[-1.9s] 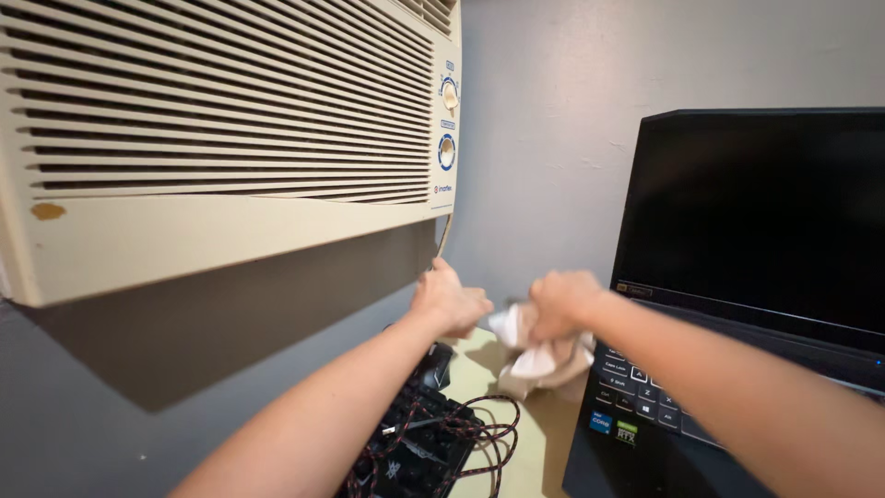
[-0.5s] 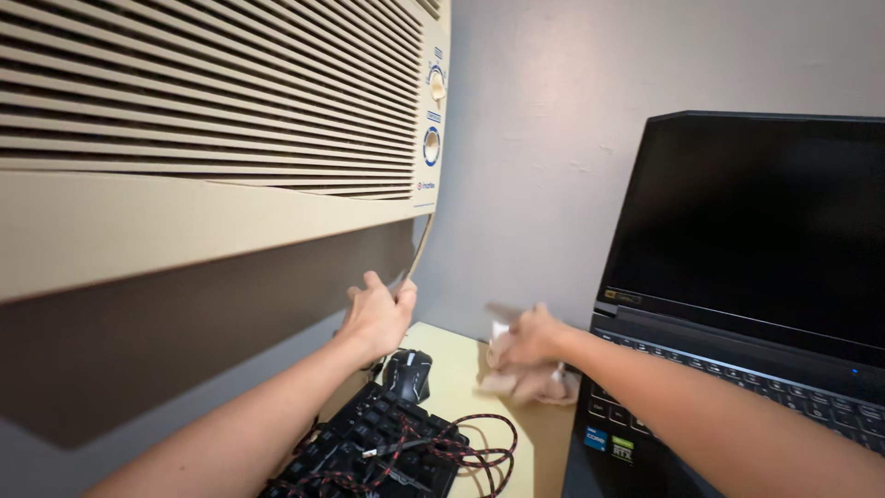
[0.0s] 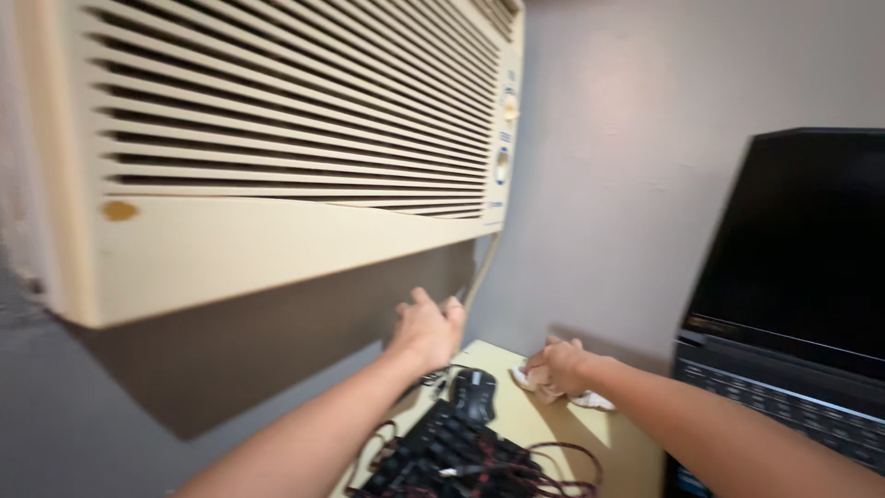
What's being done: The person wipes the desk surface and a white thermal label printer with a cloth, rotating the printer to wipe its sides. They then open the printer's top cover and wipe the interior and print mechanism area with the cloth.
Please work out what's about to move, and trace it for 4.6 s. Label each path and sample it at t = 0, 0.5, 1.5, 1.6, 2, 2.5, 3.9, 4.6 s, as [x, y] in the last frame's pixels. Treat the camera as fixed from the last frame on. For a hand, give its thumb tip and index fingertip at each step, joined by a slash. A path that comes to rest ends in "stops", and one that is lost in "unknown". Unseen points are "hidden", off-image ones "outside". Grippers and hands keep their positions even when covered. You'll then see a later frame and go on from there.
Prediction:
off-white cloth: [556, 387] [500, 357] [528, 323] [530, 309] [556, 282] [762, 381] outside hidden
small pinkish-tan block: hidden hidden hidden hidden hidden [495, 390] [628, 476] [628, 476]
left hand: [451, 300]/[413, 292] [457, 308]/[420, 301] [502, 319]/[461, 302] [522, 326]/[481, 312] [517, 411]/[492, 352] [514, 399]/[488, 368] outside outside
right hand: [552, 390]/[528, 378] [518, 378]/[477, 358] [524, 309]/[521, 290] [544, 290]/[530, 266] [593, 269]/[563, 234] [848, 372]/[780, 312] unknown

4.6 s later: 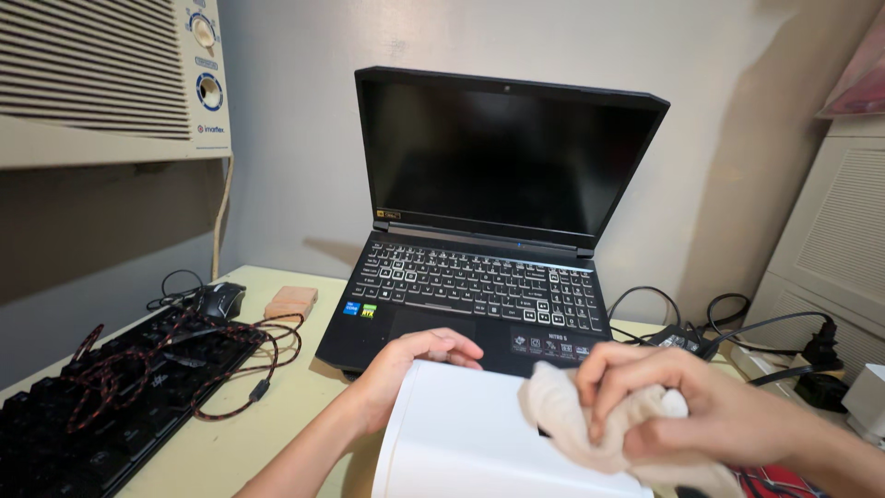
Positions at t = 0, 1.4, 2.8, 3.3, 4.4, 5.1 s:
off-white cloth: [602, 426] [640, 442] [641, 422] [622, 441] [653, 467] [650, 482]
left hand: [442, 344]/[474, 356] [431, 352]/[472, 363] [390, 373]/[403, 317] outside/[419, 357] [425, 489]/[426, 345] [420, 484]/[421, 343]
right hand: [625, 451]/[600, 446] [623, 442]/[619, 416] [629, 370]/[628, 349] [621, 391]/[602, 399] [616, 386]/[596, 374] [623, 412]/[604, 392]

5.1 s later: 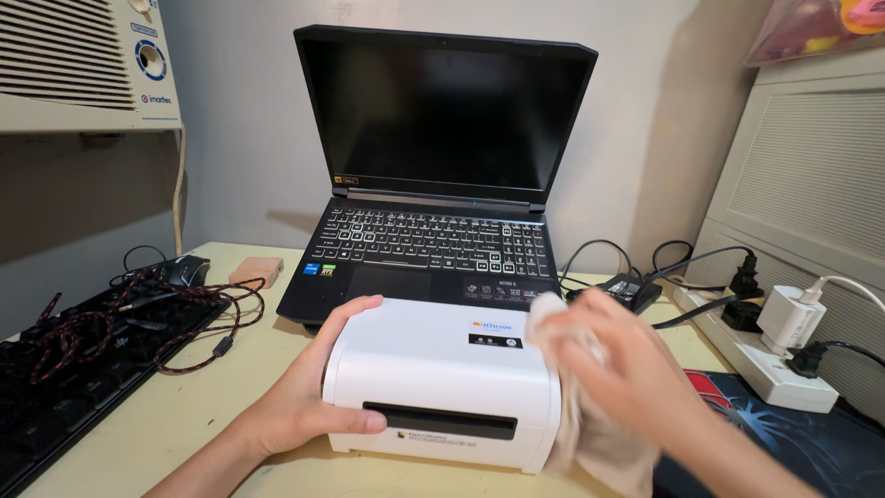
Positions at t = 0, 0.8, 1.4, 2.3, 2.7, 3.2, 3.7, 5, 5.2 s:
off-white cloth: [588, 408] [575, 385] [570, 378] [581, 398] [572, 365] [577, 382] [575, 378] [367, 304] [353, 297]
right hand: [564, 349]/[550, 335] [577, 365]/[555, 345] [582, 386]/[560, 366] [583, 433]/[566, 402] [568, 373]/[552, 350] [592, 423]/[576, 388] [541, 330]/[529, 317] [397, 315]/[391, 303] [361, 317]/[354, 306]

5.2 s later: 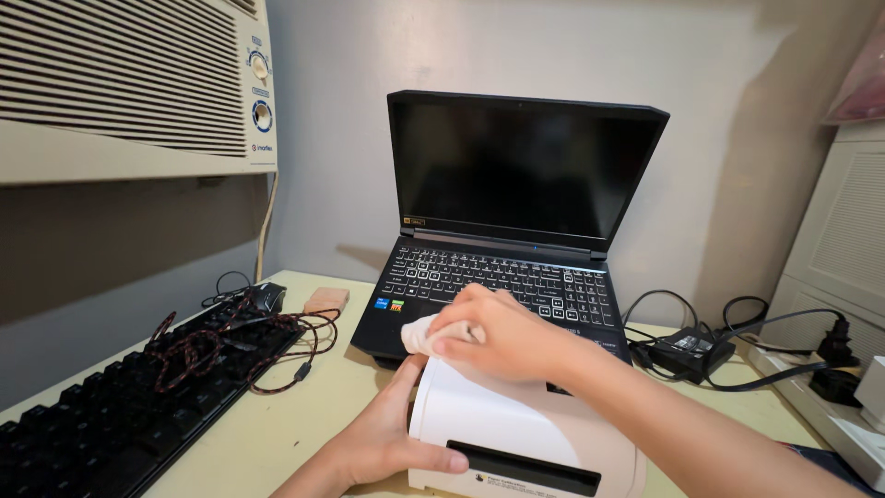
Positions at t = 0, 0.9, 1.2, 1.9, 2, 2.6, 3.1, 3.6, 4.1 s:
off-white cloth: [431, 333] [419, 337] [393, 361] [395, 346] [353, 329] [382, 412] [374, 412] [367, 430] [378, 409]
left hand: [459, 463]/[442, 348] [461, 466]/[447, 358] [455, 465]/[450, 370] [375, 327]/[383, 325] [327, 287]/[336, 284] [392, 401]/[412, 402] [403, 394]/[401, 382] [398, 440]/[394, 391] [409, 395]/[408, 371]
right hand: [439, 353]/[431, 341] [449, 348]/[445, 343] [426, 374]/[423, 379] [474, 368]/[450, 325] [487, 359]/[463, 311] [483, 368]/[478, 336] [474, 378]/[464, 339] stops

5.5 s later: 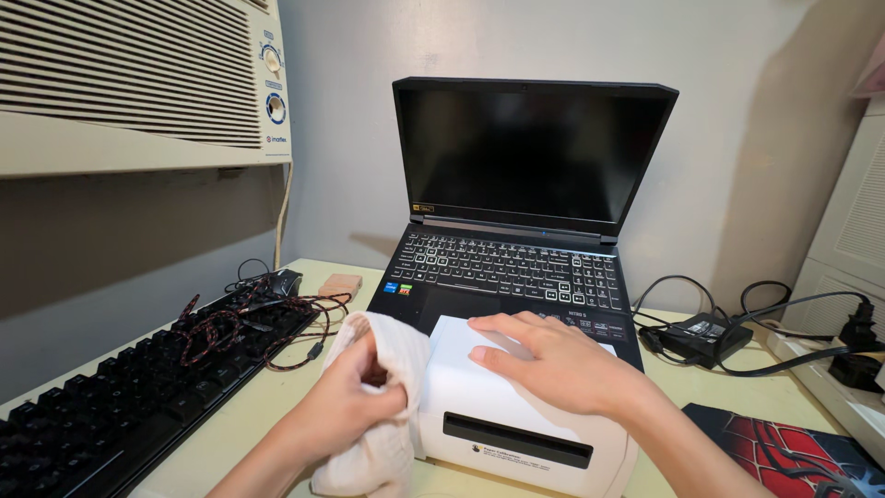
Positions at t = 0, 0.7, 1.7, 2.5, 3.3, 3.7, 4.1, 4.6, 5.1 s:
off-white cloth: [380, 401] [387, 382] [385, 408] [388, 397] [383, 393] [378, 403] [366, 418] [451, 265] [698, 253]
left hand: [406, 390]/[416, 355] [436, 335]/[433, 325] [418, 368]/[426, 378] [430, 333]/[442, 342] [437, 317]/[446, 327] [427, 337]/[440, 342] [406, 369]/[407, 354] [453, 268]/[460, 249] [590, 359]/[580, 248]
right hand: [473, 357]/[475, 322] [472, 357]/[475, 323] [470, 355]/[473, 321] [469, 356]/[471, 323] [470, 354]/[470, 320] [468, 354]/[470, 321] [475, 354]/[470, 320] [476, 354]/[479, 310] [707, 244]/[701, 217]

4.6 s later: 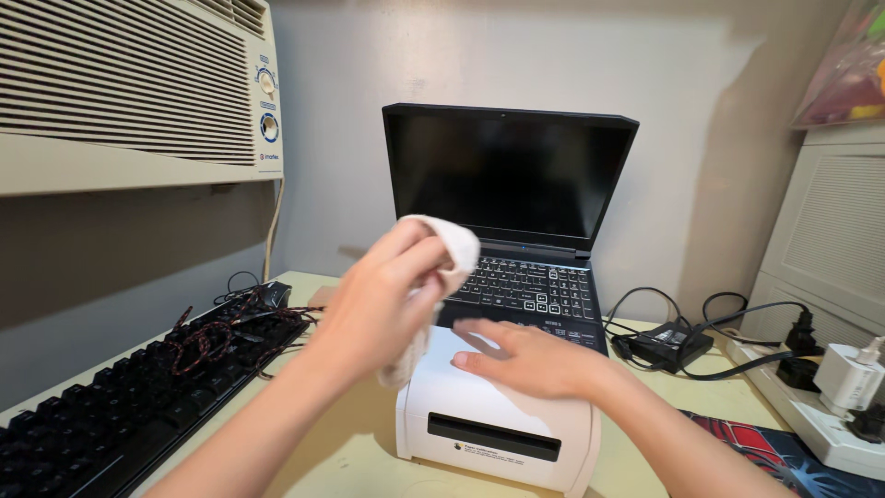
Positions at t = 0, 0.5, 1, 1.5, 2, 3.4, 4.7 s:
off-white cloth: [436, 277] [661, 268] [676, 386] [596, 427] [482, 436] [610, 372] [620, 387]
white thermal label printer: [498, 409] [498, 409] [499, 419] [483, 344] [430, 310] [476, 423] [485, 412]
left hand: [437, 279]/[444, 262] [560, 362]/[553, 262] [484, 455]/[536, 353] [472, 385]/[518, 276] [430, 347]/[459, 241] [467, 457]/[511, 352] [557, 320]/[544, 319]
right hand: [459, 361]/[463, 320] [668, 259]/[663, 235] [671, 368]/[678, 344] [609, 455]/[603, 428] [485, 411]/[468, 397] [606, 352]/[598, 341] [583, 343]/[578, 296]

